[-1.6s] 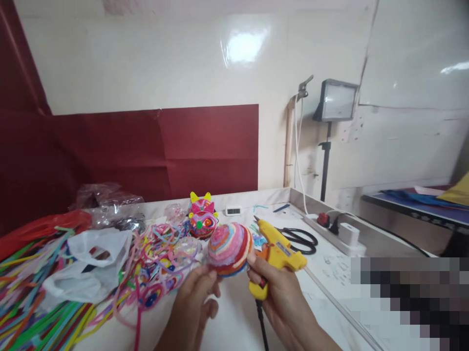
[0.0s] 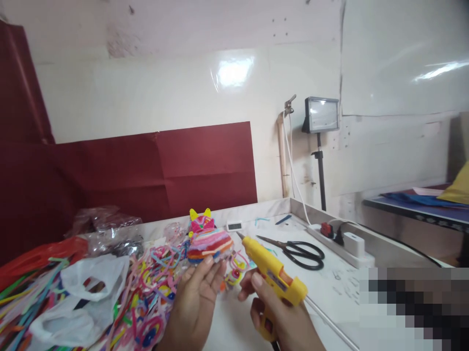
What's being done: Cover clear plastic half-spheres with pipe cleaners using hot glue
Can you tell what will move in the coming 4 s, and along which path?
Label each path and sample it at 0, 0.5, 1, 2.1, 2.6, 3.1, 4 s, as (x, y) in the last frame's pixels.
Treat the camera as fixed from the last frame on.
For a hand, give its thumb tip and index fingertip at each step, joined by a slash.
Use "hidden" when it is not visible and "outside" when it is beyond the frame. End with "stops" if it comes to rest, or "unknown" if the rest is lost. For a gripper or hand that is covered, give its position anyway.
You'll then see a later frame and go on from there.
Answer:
striped pipe-cleaner-covered half-sphere: (210, 247) (206, 245) (209, 246) (208, 248) (208, 248) (208, 248) (197, 250)
yellow hot glue gun: (273, 276) (258, 289) (256, 293) (257, 293) (258, 292) (259, 291) (250, 337)
left hand: (213, 260)/(209, 259) (207, 259)/(205, 255) (211, 257)/(208, 255) (210, 261)/(207, 259) (209, 261)/(208, 258) (209, 261)/(207, 259) (199, 265)/(194, 266)
right hand: (252, 271)/(243, 284) (237, 291)/(236, 316) (235, 294)/(231, 293) (235, 295)/(236, 301) (237, 293)/(238, 302) (240, 292)/(238, 300) outside/(253, 329)

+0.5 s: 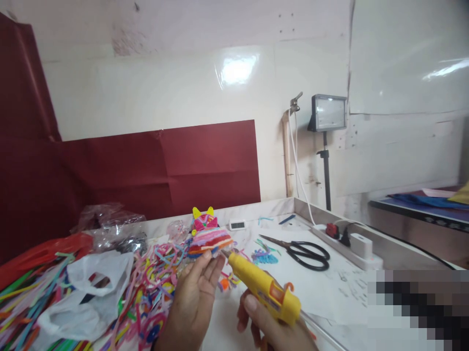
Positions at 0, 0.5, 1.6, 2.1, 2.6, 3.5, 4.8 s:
striped pipe-cleaner-covered half-sphere: (210, 243) (214, 244) (213, 246) (213, 246) (212, 246) (202, 248) (216, 282)
yellow hot glue gun: (265, 289) (263, 292) (263, 292) (265, 292) (265, 291) (254, 336) outside
left hand: (211, 257)/(210, 253) (215, 255)/(213, 254) (215, 259)/(212, 257) (214, 259)/(213, 256) (213, 259)/(212, 257) (204, 263)/(199, 264) (224, 296)/(218, 282)
right hand: (244, 290)/(242, 315) (242, 293)/(237, 292) (241, 294)/(241, 300) (243, 292)/(243, 301) (246, 291)/(243, 299) outside/(258, 329) (250, 321)/(229, 302)

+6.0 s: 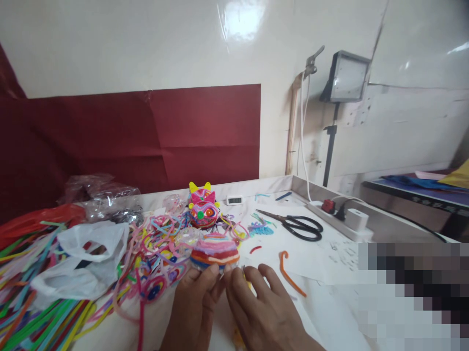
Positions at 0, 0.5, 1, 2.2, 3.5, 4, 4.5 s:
striped pipe-cleaner-covered half-sphere: (215, 253) (215, 252) (219, 254) (227, 259) (186, 242) (211, 265) (213, 268)
yellow hot glue gun: (240, 327) (240, 327) (240, 327) (240, 327) (251, 291) (245, 306) (237, 325)
right hand: (238, 295)/(224, 275) (236, 295)/(220, 277) (236, 300)/(220, 281) (243, 300)/(225, 282) (229, 305)/(237, 337) unknown

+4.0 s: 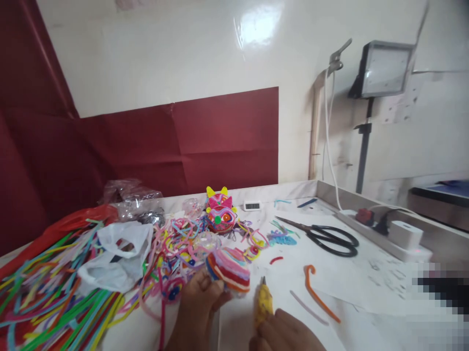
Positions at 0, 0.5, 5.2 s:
yellow hot glue gun: (267, 319) (263, 337) hidden
left hand: (227, 278)/(221, 269) (236, 288)/(228, 272) unknown

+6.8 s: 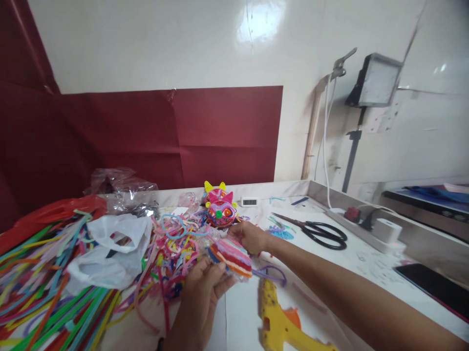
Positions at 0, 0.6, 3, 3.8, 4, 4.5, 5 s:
striped pipe-cleaner-covered half-sphere: (232, 258) (233, 259) (216, 298) (220, 311) stops
light blue pipe cleaner: (202, 235) (199, 234) (232, 256) (245, 261) (244, 271) (259, 272) (259, 272)
left hand: (229, 261)/(223, 252) (235, 266)/(229, 254) (226, 332)/(213, 314) (194, 315)/(190, 333) (184, 244)/(190, 242) (187, 229)/(187, 227) (188, 236)/(188, 231)
right hand: (225, 244)/(224, 241) (231, 236)/(229, 231) (248, 258)/(247, 251) (255, 259)/(257, 256) (257, 258)/(258, 260) (217, 236)/(211, 228) (192, 227)/(194, 224)

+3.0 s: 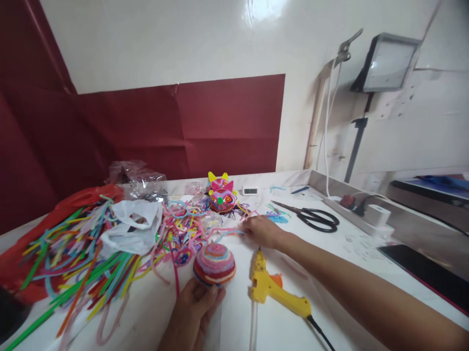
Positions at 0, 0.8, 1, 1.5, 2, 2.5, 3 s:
striped pipe-cleaner-covered half-sphere: (215, 264) (217, 273) stops
light blue pipe cleaner: (227, 231) (238, 235) (236, 242) (242, 238) stops
left hand: (220, 284)/(212, 274) (197, 273)/(193, 284) (188, 222)/(194, 221) (191, 212)/(191, 210) (193, 218)/(193, 214) (192, 215)/(191, 209) (211, 218)/(216, 207)
right hand: (244, 236)/(244, 231) (250, 238)/(252, 235) (251, 237)/(253, 238) (216, 217)/(212, 210) (195, 210)/(197, 208) (211, 223)/(212, 218) (217, 217)/(221, 218)

